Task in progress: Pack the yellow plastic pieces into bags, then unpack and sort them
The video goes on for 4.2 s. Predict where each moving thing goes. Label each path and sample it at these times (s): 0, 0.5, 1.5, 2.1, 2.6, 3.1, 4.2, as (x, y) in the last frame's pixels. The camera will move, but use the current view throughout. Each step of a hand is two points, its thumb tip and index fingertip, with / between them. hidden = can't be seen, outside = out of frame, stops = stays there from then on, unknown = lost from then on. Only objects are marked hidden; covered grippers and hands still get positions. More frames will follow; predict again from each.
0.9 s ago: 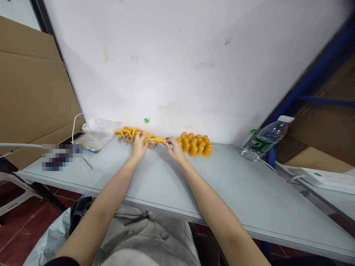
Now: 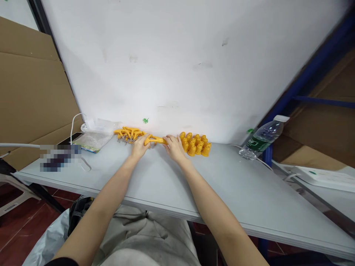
yellow cone-shaped plastic piece: (162, 140) (163, 141) (165, 141) (188, 136) (193, 146) (198, 155) hidden
yellow Y-shaped plastic piece with spring: (149, 139) (151, 140) (152, 140) (145, 136) (139, 138) (136, 132) hidden
left hand: (149, 143)/(150, 134) (151, 144)/(152, 135) (150, 143)/(151, 135) (144, 140)/(144, 137) (140, 141)/(143, 137) (138, 139)/(141, 131) (138, 143)/(142, 139)
right hand: (164, 143)/(160, 138) (164, 142)/(160, 140) (168, 142)/(164, 139) (185, 136)/(187, 136) unknown

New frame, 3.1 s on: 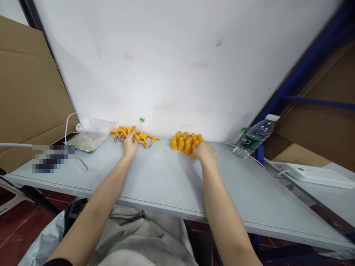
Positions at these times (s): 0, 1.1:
left hand: (134, 139)/(138, 131) (135, 142)/(138, 138)
right hand: (194, 144)/(198, 141) (178, 145)/(175, 138)

